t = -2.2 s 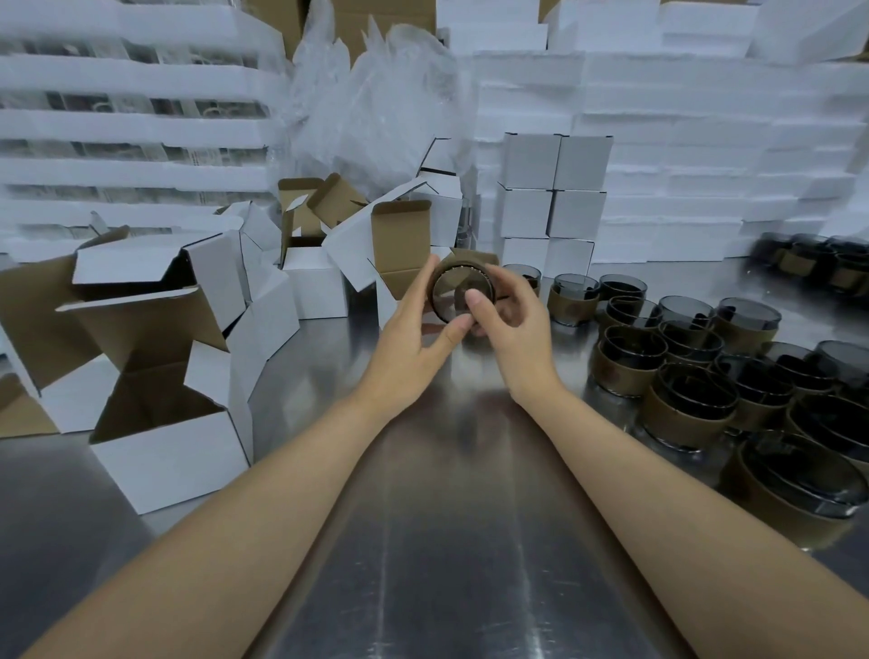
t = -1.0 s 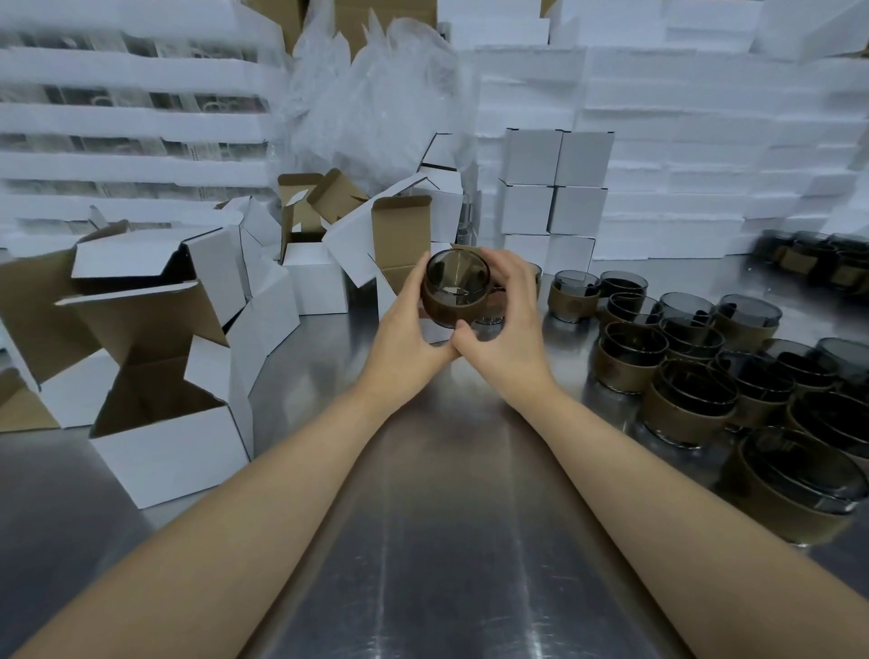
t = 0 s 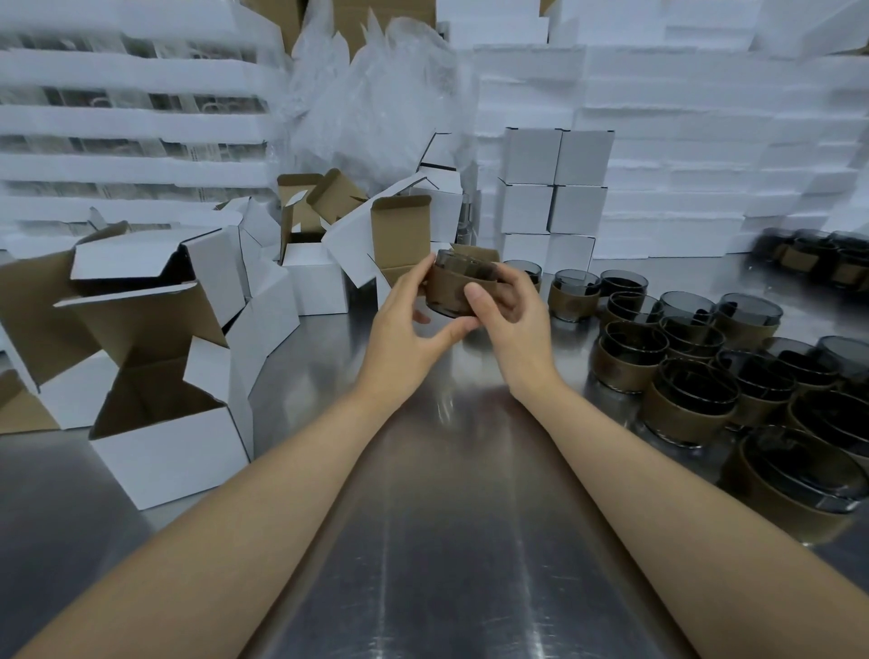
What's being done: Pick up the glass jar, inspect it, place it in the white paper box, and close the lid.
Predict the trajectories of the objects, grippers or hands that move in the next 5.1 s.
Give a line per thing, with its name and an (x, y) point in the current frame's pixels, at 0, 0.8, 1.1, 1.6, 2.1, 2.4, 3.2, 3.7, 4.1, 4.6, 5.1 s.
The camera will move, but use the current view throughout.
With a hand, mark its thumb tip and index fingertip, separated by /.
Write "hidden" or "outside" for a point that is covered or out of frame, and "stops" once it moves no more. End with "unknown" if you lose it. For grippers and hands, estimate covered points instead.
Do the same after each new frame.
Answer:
smoked glass jar with brown sleeve: (459, 284) (468, 281) (463, 257) (456, 292) (452, 307) hidden hidden hidden hidden hidden hidden
white paper box: (402, 279) (410, 301) (433, 317) (449, 332) (453, 332) (456, 337) (447, 334) (448, 334) (448, 332) (453, 331) (440, 318)
left hand: (474, 315)/(434, 250) (382, 281)/(358, 254) (390, 285)/(392, 278) (412, 298)/(414, 293) (393, 278)/(406, 273) (427, 301)/(436, 295) (428, 287)/(437, 288) (423, 285)/(433, 285) (429, 302)/(433, 283) (447, 305)/(423, 276) (422, 277)/(414, 279)
right hand: (468, 288)/(479, 266) (480, 271)/(492, 266) (472, 266)/(492, 266) (448, 301)/(465, 293) (517, 277)/(522, 253) (472, 301)/(488, 261) (474, 294)/(458, 280) (473, 293)/(456, 286) (469, 308)/(452, 303) (475, 299)/(463, 306) (439, 364)/(443, 269)

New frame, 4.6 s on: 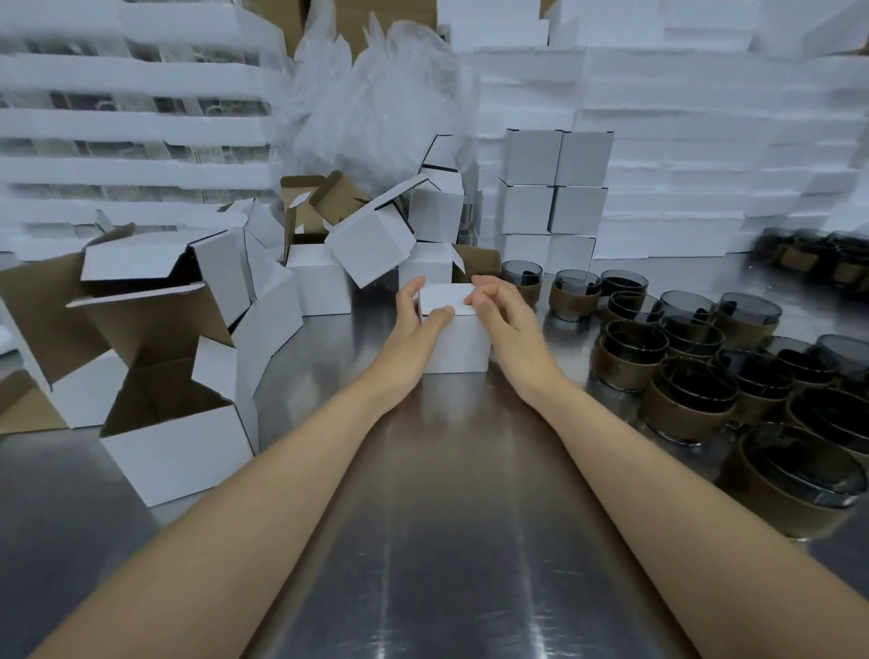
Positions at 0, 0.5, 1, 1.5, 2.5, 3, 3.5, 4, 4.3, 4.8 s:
white paper box: (455, 330) (443, 318) (547, 201) (569, 235) (532, 257) (539, 259) stops
white paper box: (371, 242) (371, 242) (371, 242) (371, 242) (371, 242) (371, 242) (371, 242) (371, 242) (353, 246) (429, 252)
left hand: (449, 305)/(425, 277) (425, 277)/(417, 280) (404, 272)/(428, 291) (396, 277)/(429, 294) (399, 279)/(438, 309) (406, 298)/(432, 305) (390, 305)/(362, 282) (384, 294)/(364, 282) (372, 277)/(371, 280) (430, 284)/(399, 260)
right hand: (477, 299)/(465, 306) (442, 363)/(445, 269) (548, 239)/(563, 166) (570, 268)/(578, 206) (535, 240)/(552, 246) (478, 272)/(461, 281) (449, 315)/(423, 310) (393, 256)/(421, 222) (368, 269)/(387, 223) (427, 291)/(436, 246)

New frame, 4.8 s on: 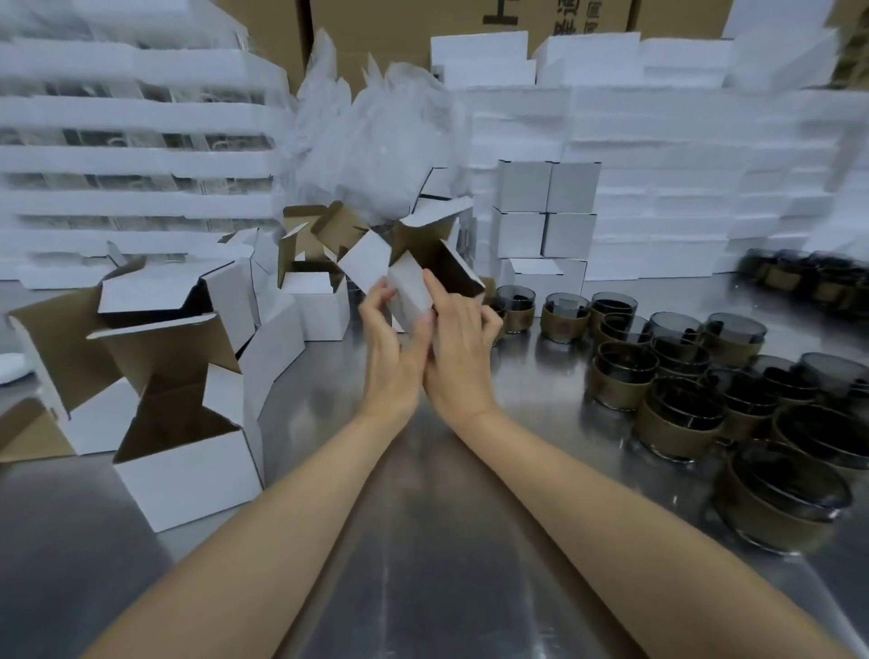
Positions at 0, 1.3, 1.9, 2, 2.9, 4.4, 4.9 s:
smoked glass jar with brown sleeve: (480, 320) (480, 320) (487, 333) (490, 336) (457, 321) (460, 320) (466, 326)
white paper box: (428, 281) (436, 344) (414, 331) (416, 332) (422, 310) stops
left hand: (429, 310)/(399, 287) (452, 327)/(408, 317) (406, 327)/(364, 304) (401, 329)/(367, 301) (440, 354)/(441, 284) (452, 347)/(442, 279) (469, 351)/(455, 287)
right hand: (426, 316)/(434, 273) (459, 362)/(471, 308) (483, 346)/(486, 320) (478, 350)/(489, 333) (448, 354)/(471, 289) (463, 347)/(477, 294) (449, 356)/(464, 308)

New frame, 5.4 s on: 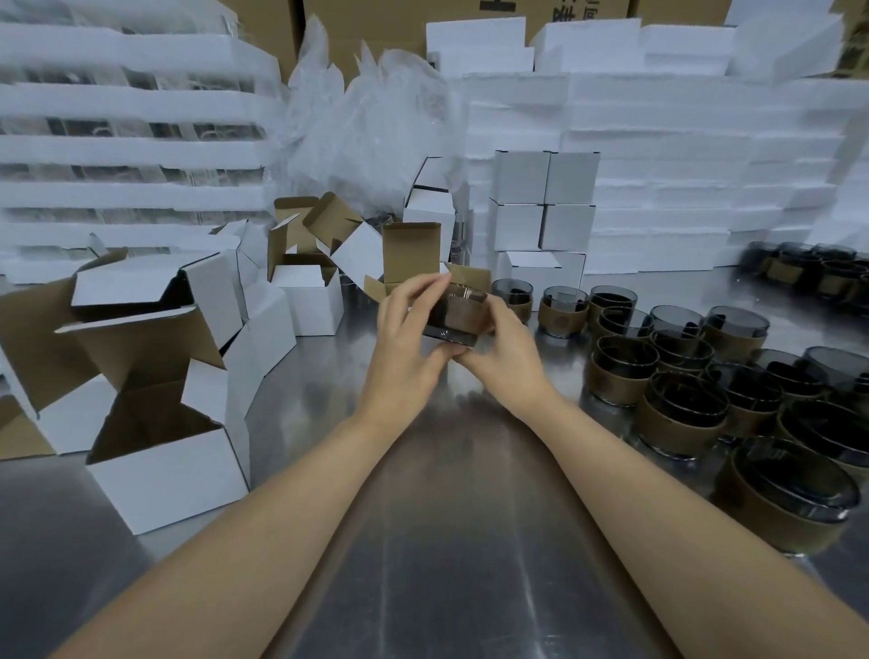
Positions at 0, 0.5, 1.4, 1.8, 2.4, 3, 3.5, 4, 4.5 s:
smoked glass jar with brown sleeve: (459, 312) (459, 298) (451, 314) (462, 298) (453, 316) (462, 315) (457, 303) (465, 292) (446, 306)
white paper box: (410, 284) (410, 284) (410, 284) (410, 284) (410, 284) (410, 284) (417, 325) (452, 353) (449, 359)
left hand: (450, 343)/(447, 272) (443, 326)/(434, 274) (432, 350)/(435, 276) (452, 326)/(433, 273) (442, 304)/(444, 302) (451, 331)/(442, 289) (422, 331)/(415, 316) (464, 346)/(439, 345) (462, 345)/(423, 326)
right hand: (443, 346)/(461, 297) (459, 335)/(483, 272) (447, 348)/(460, 280) (446, 330)/(478, 273) (487, 290)/(464, 328) (486, 295)/(470, 297) (473, 304)/(489, 288) (477, 302)/(491, 281) (454, 321)/(464, 285)

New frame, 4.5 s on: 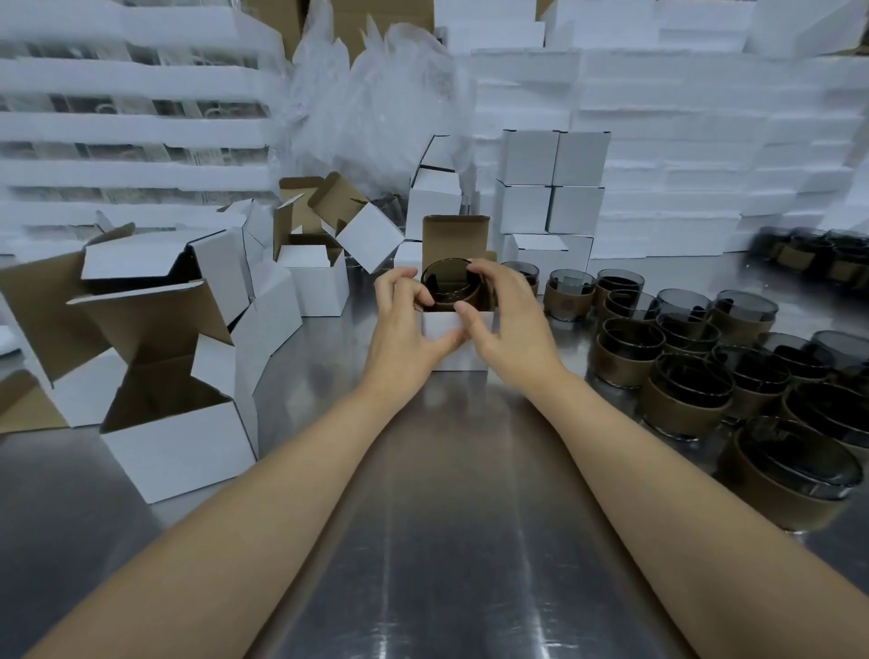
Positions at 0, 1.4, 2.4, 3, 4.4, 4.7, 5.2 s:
white paper box: (458, 329) (464, 329) (458, 327) (451, 321) (543, 218) (538, 216) (548, 217)
left hand: (468, 325)/(428, 306) (453, 296)/(432, 279) (425, 292)/(435, 284) (455, 319)/(419, 285) (413, 286)/(435, 305) (414, 286)/(437, 305) (401, 284)/(428, 301)
right hand: (460, 302)/(471, 265) (483, 283)/(477, 275) (475, 291)/(466, 288) (453, 356)/(452, 288) (556, 246)/(557, 196) (552, 233)/(551, 182) (445, 294)/(453, 284)

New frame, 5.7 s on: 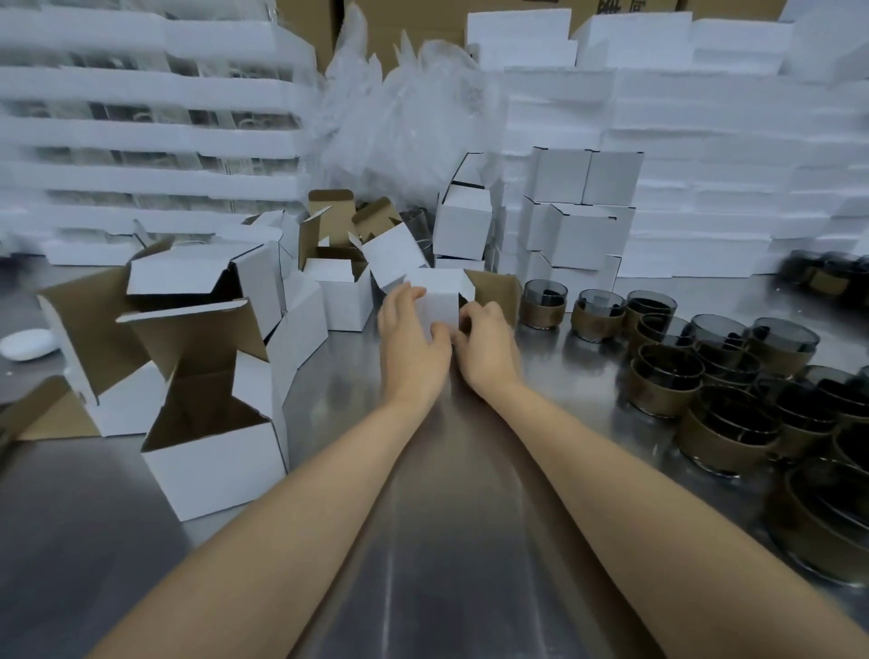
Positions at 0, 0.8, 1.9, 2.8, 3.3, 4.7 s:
white paper box: (440, 302) (483, 335) (482, 332) (463, 323) (458, 319) (436, 300)
smoked glass jar with brown sleeve: (543, 304) (543, 304) (543, 304) (541, 316) (513, 341) (472, 330)
left hand: (431, 322)/(422, 288) (466, 305)/(453, 330) (485, 322)/(466, 319) (459, 319)/(414, 292) (444, 344)/(399, 288) (488, 349)/(460, 300)
right hand: (457, 327)/(460, 327) (502, 318)/(486, 306) (478, 330)/(480, 325) (543, 341)/(530, 289) (492, 361)/(513, 316) (470, 354)/(484, 284)

